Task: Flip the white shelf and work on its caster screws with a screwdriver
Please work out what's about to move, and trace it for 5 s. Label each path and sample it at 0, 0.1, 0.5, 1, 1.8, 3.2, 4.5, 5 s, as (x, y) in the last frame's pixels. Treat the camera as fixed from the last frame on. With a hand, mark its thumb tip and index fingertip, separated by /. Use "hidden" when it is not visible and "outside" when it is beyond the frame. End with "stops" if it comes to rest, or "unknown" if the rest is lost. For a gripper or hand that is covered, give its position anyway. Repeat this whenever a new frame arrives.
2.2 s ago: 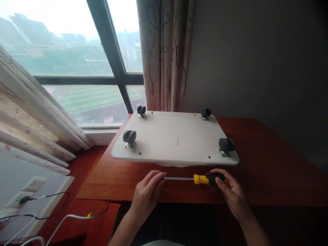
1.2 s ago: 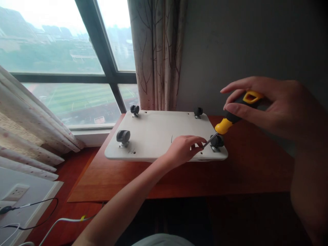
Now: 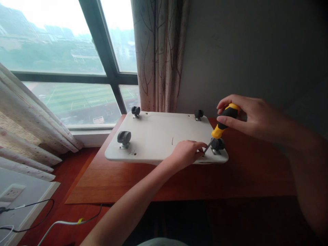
yellow and black screwdriver: (218, 132) (218, 133) (217, 134) (219, 135) (216, 135) (218, 139) (230, 144) (216, 175)
left hand: (202, 154)/(207, 150) (202, 154)/(207, 150) (201, 153)/(205, 150) (201, 154)/(201, 155) (200, 154)/(199, 156) (154, 167)/(162, 161) (151, 182)/(157, 175) (153, 185)/(158, 182)
right hand: (219, 118)/(217, 110) (222, 120)/(215, 111) (223, 121)/(215, 109) (224, 121)/(213, 107) (215, 121)/(211, 111) (215, 125)/(224, 117) (244, 129)/(248, 117) (231, 161)/(228, 153)

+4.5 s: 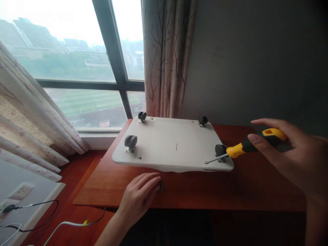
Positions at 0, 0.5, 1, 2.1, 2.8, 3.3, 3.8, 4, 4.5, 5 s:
yellow and black screwdriver: (235, 151) (222, 183) (214, 192) (214, 188) (211, 192) (207, 188) (223, 112) (208, 100) (200, 101) (199, 104)
small metal screw: hidden hidden hidden (168, 194) (173, 196) (171, 196) (190, 128) (196, 120) (194, 120) (194, 121)
left hand: (155, 187)/(162, 180) (158, 190)/(162, 187) (162, 186)/(167, 186) (170, 197)/(172, 192) (172, 197)/(175, 195) (171, 197)/(173, 195) (191, 130)/(191, 129) (196, 120)/(195, 121) (195, 119)/(195, 119) (192, 120)/(193, 118)
right hand: (249, 137)/(253, 125) (236, 169)/(234, 160) (227, 179)/(224, 172) (236, 180)/(231, 175) (232, 187)/(230, 182) (228, 184)/(223, 175) (251, 90)/(248, 80) (210, 82)/(213, 77) (198, 86)/(203, 85) (197, 95)/(201, 89)

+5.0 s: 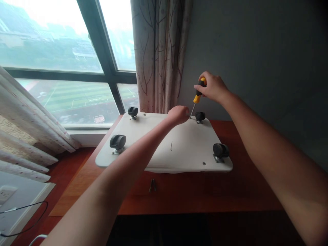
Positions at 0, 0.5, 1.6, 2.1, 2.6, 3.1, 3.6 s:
left hand: (188, 116)/(189, 114) (155, 174)/(163, 167) (143, 183)/(146, 170) (143, 182)/(148, 171) stops
right hand: (194, 88)/(199, 81) (196, 86)/(197, 84) (196, 85)/(198, 84) (196, 88)/(196, 84) (196, 89)/(199, 84) (199, 88)/(202, 83) (201, 88)/(202, 82)

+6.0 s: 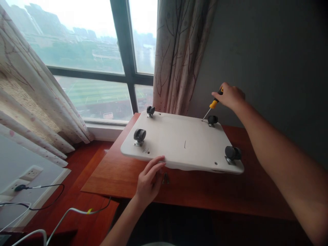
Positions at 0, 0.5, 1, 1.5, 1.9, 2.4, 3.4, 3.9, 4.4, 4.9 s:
yellow and black screwdriver: (213, 105) (210, 104) (213, 103) (213, 103) (209, 104) (209, 105) (199, 187) (137, 177) (130, 174) (132, 176)
left hand: (159, 172)/(166, 166) (159, 172)/(166, 166) (159, 173)/(166, 167) (159, 173)/(167, 168) (159, 173)/(167, 168) (159, 174)/(167, 168) (164, 187)/(170, 179) (145, 183)/(141, 173) (135, 177)/(132, 166) (138, 180)/(136, 171)
right hand: (212, 95)/(218, 90) (207, 94)/(216, 92) (213, 96)/(218, 89) (216, 94)/(219, 85) (211, 95)/(211, 86) (209, 95)/(215, 87) (219, 184)/(220, 175) (176, 181)/(168, 177) (170, 184)/(164, 183) (166, 179)/(162, 180)

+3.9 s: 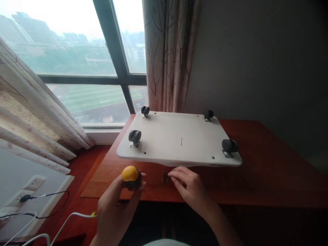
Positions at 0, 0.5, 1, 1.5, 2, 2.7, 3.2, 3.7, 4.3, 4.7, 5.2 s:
yellow and black screwdriver: (133, 180) (126, 177) (129, 179) (129, 181) (130, 180) (118, 155) (119, 145) (123, 144) (124, 147) (124, 147) (122, 148)
small metal screw: (163, 178) (163, 178) (160, 181) (142, 154) (143, 153) (149, 152) stops
left hand: (141, 185)/(137, 175) (132, 180)/(128, 168) (134, 182)/(132, 173) (134, 184)/(131, 173) (136, 183)/(134, 173) (123, 154)/(107, 139) (125, 144)/(105, 125) (128, 144)/(111, 127) (130, 147)/(109, 133) stops
right hand: (174, 180)/(166, 176) (169, 183)/(164, 182) (164, 179)/(160, 180) (141, 149)/(139, 151) (146, 151)/(144, 149) (188, 176)/(191, 159) stops

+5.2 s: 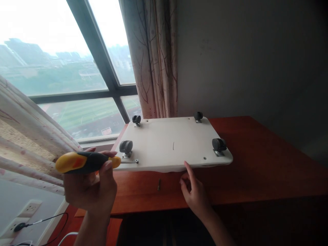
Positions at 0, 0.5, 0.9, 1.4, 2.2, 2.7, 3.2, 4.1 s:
yellow and black screwdriver: (108, 162) (111, 159) (113, 154) (116, 149) (119, 141) (122, 141) (120, 142) (124, 144)
left hand: (114, 161)/(93, 150) (116, 158)/(95, 149) (117, 152)/(102, 139) unknown

